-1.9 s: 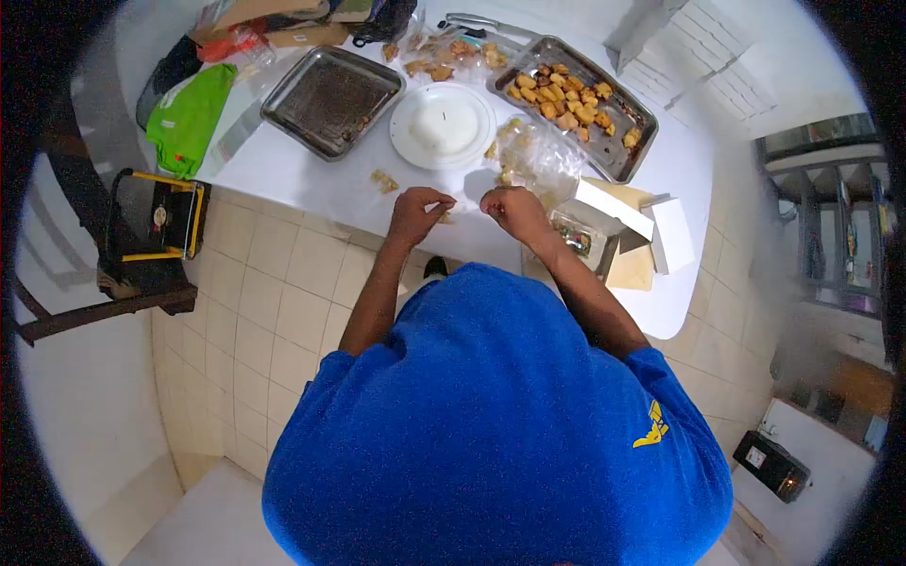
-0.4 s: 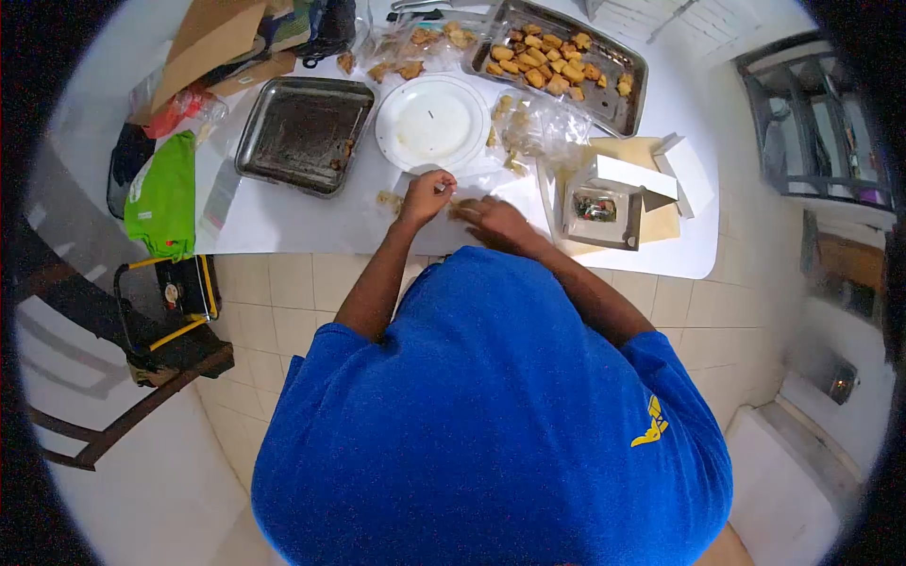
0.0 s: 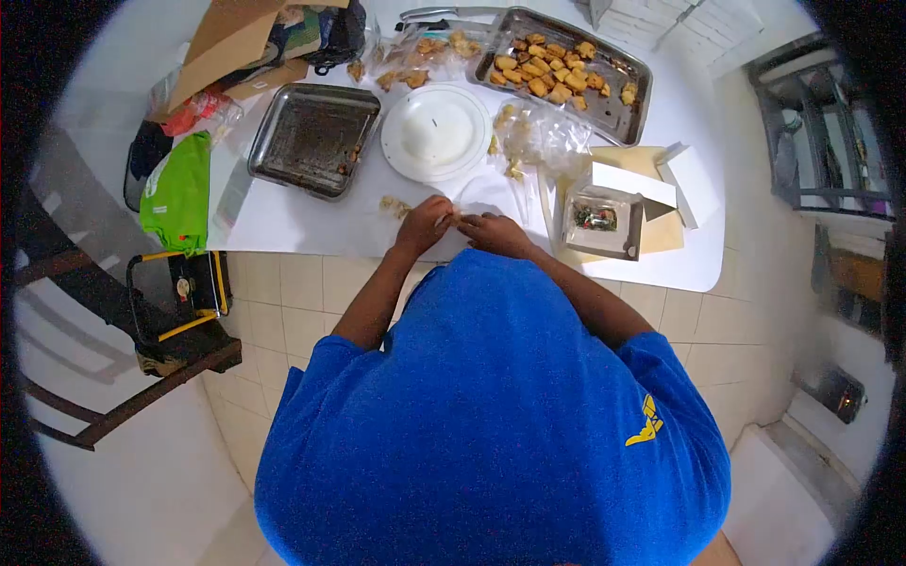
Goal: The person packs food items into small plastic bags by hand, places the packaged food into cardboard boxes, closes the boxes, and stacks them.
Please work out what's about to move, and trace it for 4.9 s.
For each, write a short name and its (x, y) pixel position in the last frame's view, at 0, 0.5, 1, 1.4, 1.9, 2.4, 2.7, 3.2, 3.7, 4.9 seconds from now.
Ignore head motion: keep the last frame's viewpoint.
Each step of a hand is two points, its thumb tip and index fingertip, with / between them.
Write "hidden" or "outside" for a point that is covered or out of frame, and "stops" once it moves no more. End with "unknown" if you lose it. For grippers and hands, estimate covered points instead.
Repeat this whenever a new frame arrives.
small clear plastic bag with pale food pieces: (462, 212) (465, 220) (471, 223) (478, 223) (469, 221) (480, 250) (476, 235) (490, 204) (490, 224) (516, 248)
left hand: (451, 217)/(450, 212) (449, 231)/(455, 224) (448, 246)/(447, 240) (458, 233)/(459, 211) (476, 244)/(469, 232) (473, 240)/(479, 228) (477, 241)/(480, 217) (470, 214)/(462, 203) (484, 234)/(472, 226) (504, 248)/(510, 238)
right hand: (473, 249)/(456, 222) (478, 201)/(452, 186) (514, 224)/(510, 212) (515, 233)/(511, 213) (483, 241)/(492, 229) (487, 249)/(474, 239) (504, 248)/(482, 235) (510, 212)/(518, 197) (511, 241)/(517, 218) (507, 254)/(517, 241)

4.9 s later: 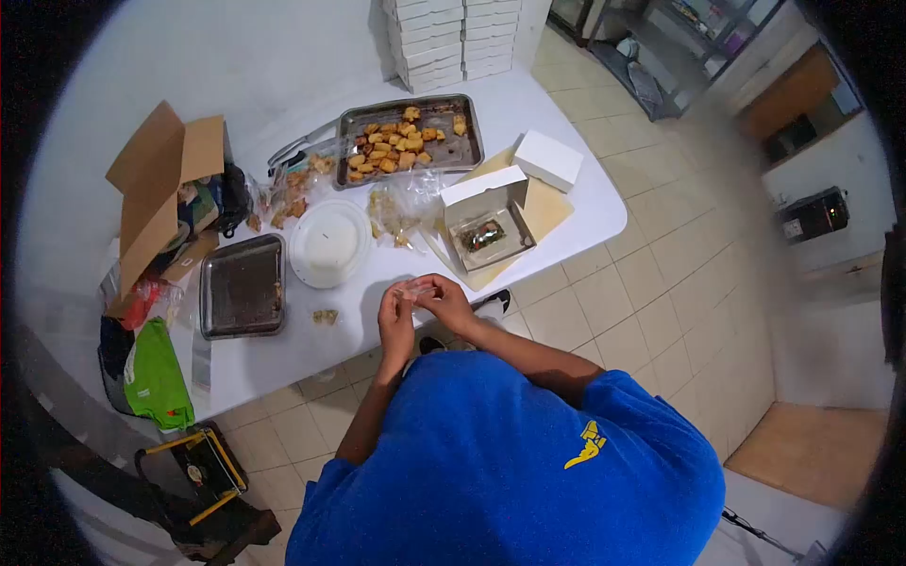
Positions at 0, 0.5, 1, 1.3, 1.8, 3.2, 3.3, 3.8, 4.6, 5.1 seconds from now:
small clear plastic bag with pale food pieces: (416, 290) (470, 254) (489, 225) (505, 220) (499, 221) (486, 274) (481, 255) (474, 260) (487, 248) (487, 248)
small clear plastic bag with a golden fried piece: (279, 216) (279, 216) (279, 216) (279, 216) (279, 216) (279, 216) (279, 216) (279, 216) (279, 216) (243, 199)
left hand: (404, 294)/(408, 284) (472, 259)/(459, 234) (503, 228)/(484, 214) (518, 223)/(507, 213) (496, 221)/(479, 206) (478, 273)/(474, 260) (469, 261)/(457, 250) (456, 277)/(450, 271) (293, 242)/(281, 242) (252, 206)/(250, 208)
right hand: (411, 298)/(417, 285) (465, 263)/(465, 243) (499, 236)/(488, 221) (523, 216)/(520, 208) (510, 221)/(506, 205) (496, 273)/(494, 262) (504, 247)/(505, 244) (485, 254)/(485, 252) (499, 311)/(506, 309) (504, 328)/(513, 330)

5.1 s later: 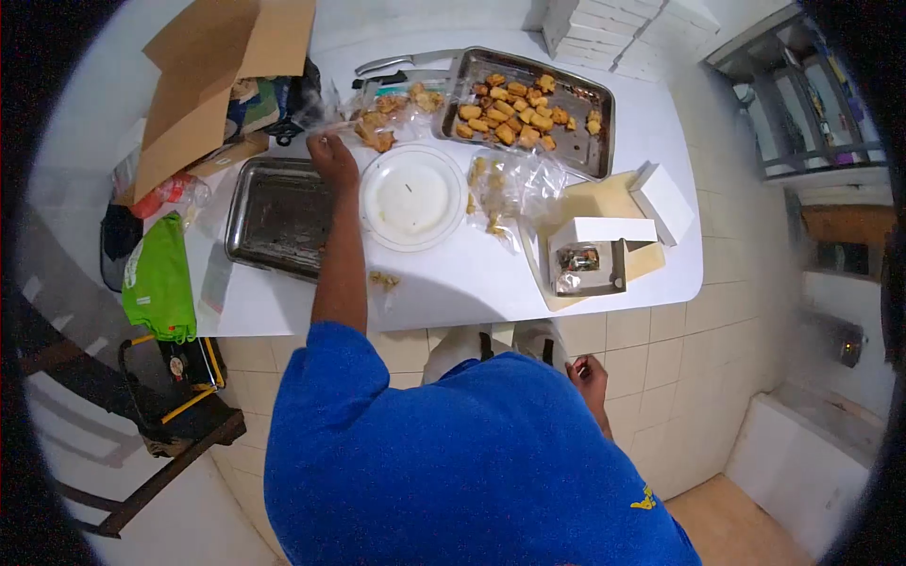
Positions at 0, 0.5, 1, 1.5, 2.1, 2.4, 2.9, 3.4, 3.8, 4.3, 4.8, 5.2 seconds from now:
small clear plastic bag with a golden fried piece: (320, 116) (463, 272) (482, 287) (485, 291) (499, 299) (494, 288) (496, 286) (495, 287) (498, 287) (491, 286) (486, 284) (485, 275)
left hand: (332, 132)/(328, 133) (446, 261)/(445, 254) (464, 283)/(464, 275) (446, 283)/(444, 272) (473, 283)/(481, 277) (464, 278)/(471, 274) (477, 282)/(481, 268) (476, 278)/(482, 268) (489, 280)/(488, 269) (473, 274)/(473, 261) (467, 274)/(472, 267) (460, 273)/(465, 267)
right hand: (568, 363)/(574, 369) (464, 254)/(464, 247) (494, 298)/(497, 285) (513, 301)/(514, 295) (523, 289)/(518, 283) (519, 277)/(513, 274) (515, 281)/(518, 261) (517, 277)/(511, 265) (517, 279)/(512, 262) (505, 275)/(503, 263) (501, 273)/(496, 268) (500, 262)/(496, 261)

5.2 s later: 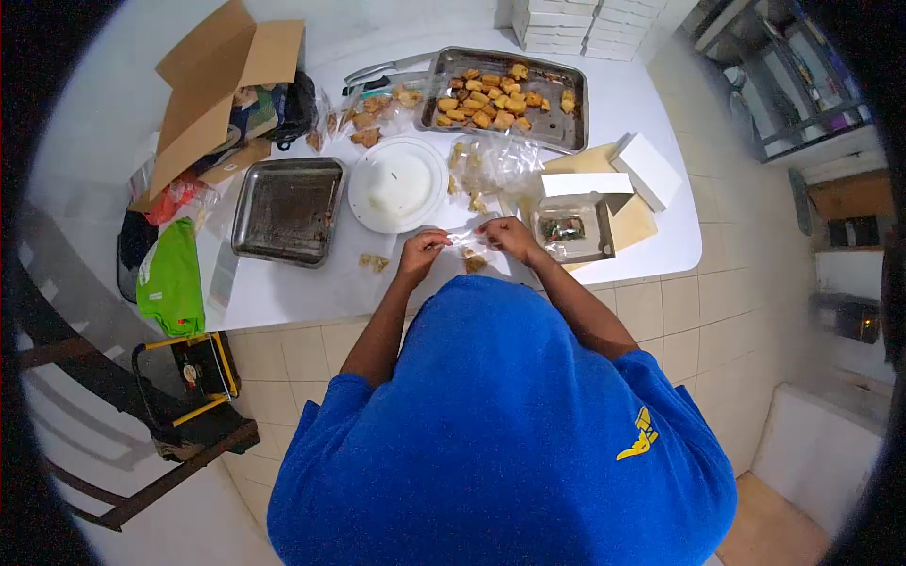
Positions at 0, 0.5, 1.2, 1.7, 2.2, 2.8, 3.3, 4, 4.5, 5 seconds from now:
small clear plastic bag with a golden fried piece: (471, 252) (466, 242) (471, 269) (473, 257) (474, 257) (474, 257) (475, 269) (480, 272) (481, 259) (475, 269)
left hand: (444, 249)/(448, 242) (452, 237)/(446, 226) (464, 258)/(466, 249) (468, 260)/(462, 243) (471, 259)/(459, 235) (471, 261)/(462, 239) (454, 260)/(462, 253) (468, 275)/(471, 260) stops
right hand: (481, 235)/(478, 235) (470, 228)/(468, 211) (484, 257)/(480, 250) (474, 261)/(477, 237) (475, 260)/(478, 232) (476, 263)/(479, 238) (491, 259)/(486, 253) (490, 265)/(488, 255) (485, 255)/(483, 238) (474, 271)/(476, 259)

